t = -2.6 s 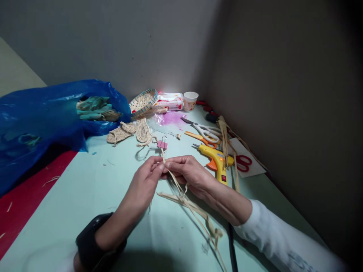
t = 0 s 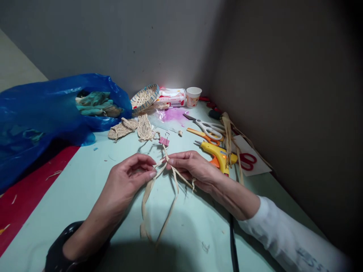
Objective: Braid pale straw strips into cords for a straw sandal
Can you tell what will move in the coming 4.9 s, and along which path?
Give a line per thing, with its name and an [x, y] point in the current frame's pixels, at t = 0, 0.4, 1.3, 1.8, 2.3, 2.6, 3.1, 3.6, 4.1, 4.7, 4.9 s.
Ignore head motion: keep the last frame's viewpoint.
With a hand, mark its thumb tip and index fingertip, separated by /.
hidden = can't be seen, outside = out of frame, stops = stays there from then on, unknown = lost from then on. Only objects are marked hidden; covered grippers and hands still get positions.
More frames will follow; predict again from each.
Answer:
left hand: [159, 170]/[155, 164] [166, 171]/[164, 172] [168, 168]/[168, 169] [169, 170]/[165, 170] [168, 168]/[167, 172] [170, 168]/[168, 174] [164, 164]/[166, 175] [163, 164]/[164, 175] [167, 164]/[165, 173] [167, 166]/[163, 170] [166, 168]/[163, 172]
right hand: [165, 162]/[161, 162] [165, 161]/[160, 161] [165, 160]/[160, 160] [166, 161]/[159, 158] [166, 161]/[160, 159] [166, 162]/[160, 163] [164, 163]/[159, 164] [166, 164]/[164, 176] [169, 165]/[168, 176] [173, 170]/[172, 174] [175, 170]/[170, 175]

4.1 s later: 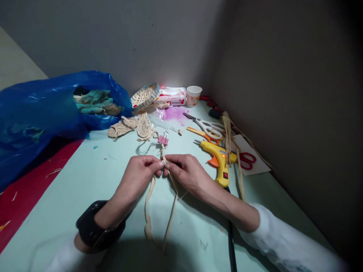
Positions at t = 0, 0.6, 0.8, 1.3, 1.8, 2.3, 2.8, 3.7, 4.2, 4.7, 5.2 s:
left hand: [166, 163]/[165, 172] [167, 165]/[163, 169] [165, 167]/[163, 170] [165, 168]/[161, 167] [166, 168]/[164, 169] [161, 163]/[163, 170] [161, 163]/[159, 169] [160, 162]/[160, 165] [165, 163]/[160, 169] stops
right hand: [168, 164]/[168, 175] [173, 169]/[172, 172] [174, 169]/[170, 174] [167, 182]/[162, 188] [164, 165]/[165, 163] [165, 162]/[173, 172] [166, 162]/[167, 176] [168, 162]/[167, 176] [168, 164]/[166, 176] [165, 163]/[168, 176] [166, 162]/[165, 174]

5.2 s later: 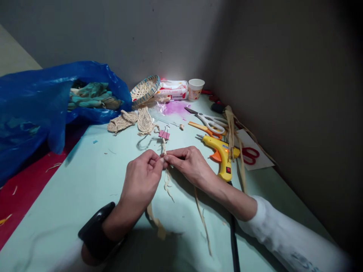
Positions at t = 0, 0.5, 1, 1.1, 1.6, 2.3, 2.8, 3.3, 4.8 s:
left hand: [163, 159]/[162, 167] [164, 159]/[167, 159] [173, 161]/[173, 164] [171, 162]/[172, 166] [174, 158]/[171, 168] [169, 163]/[165, 170] [169, 159]/[160, 167] [170, 160]/[166, 169] [183, 180]/[178, 193]
right hand: [168, 157]/[166, 169] [165, 152]/[166, 164] [169, 157]/[170, 152] [168, 158]/[172, 151] [170, 157]/[173, 153] [175, 160]/[176, 165] [178, 179]/[171, 179] [171, 167]/[169, 165] [170, 159]/[171, 170]

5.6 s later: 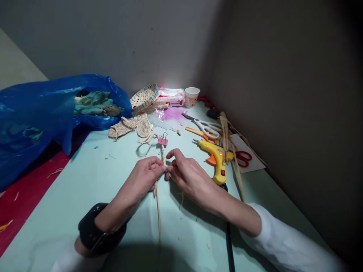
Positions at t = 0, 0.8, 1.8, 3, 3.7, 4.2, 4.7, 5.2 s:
single pale straw strip: [238, 176] [238, 176] [238, 176] [238, 176] [238, 176] [238, 176] [245, 188] [253, 196]
left hand: [169, 166]/[166, 169] [167, 168]/[163, 171] [166, 170]/[165, 173] [162, 161]/[164, 163] [172, 171]/[170, 181] [173, 167]/[167, 176] [171, 164]/[167, 171] [170, 164]/[166, 172]
right hand: [173, 171]/[167, 164] [174, 190]/[165, 186] [165, 170]/[171, 177] [164, 163]/[165, 175] [172, 168]/[171, 166] [176, 172]/[171, 166] [225, 142]/[222, 151] [251, 170]/[247, 177]

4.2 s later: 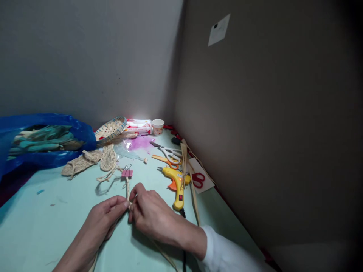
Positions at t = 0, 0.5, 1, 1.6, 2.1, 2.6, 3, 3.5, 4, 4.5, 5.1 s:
single pale straw strip: [194, 198] [199, 210] [208, 216] [160, 212] [159, 222] [163, 216] [148, 199] [205, 203] [199, 214] [171, 222] [149, 216]
right hand: [135, 207]/[131, 201] [176, 171]/[176, 178] [196, 193]/[197, 200] [144, 186]/[150, 192] [130, 201]/[134, 196] [128, 196]/[131, 211] [151, 173]/[154, 172] [214, 196]/[218, 188] [170, 242]/[162, 248] [132, 197]/[135, 205] [132, 206]/[137, 209]

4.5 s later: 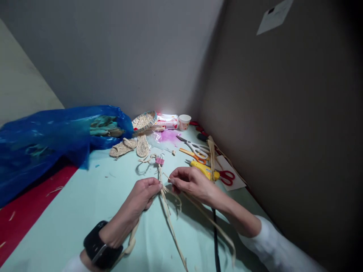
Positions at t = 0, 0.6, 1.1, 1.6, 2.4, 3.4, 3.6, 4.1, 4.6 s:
single pale straw strip: [201, 209] [178, 200] [203, 215] [203, 217] [211, 218] [204, 226] [202, 222] [197, 222] [206, 217]
right hand: [171, 180]/[172, 188] [167, 188]/[170, 192] [169, 189]/[167, 201] [174, 199]/[168, 202] [169, 199]/[172, 204] [166, 191]/[172, 195] [163, 193]/[171, 196] [163, 189]/[167, 192] [174, 179]/[173, 183]

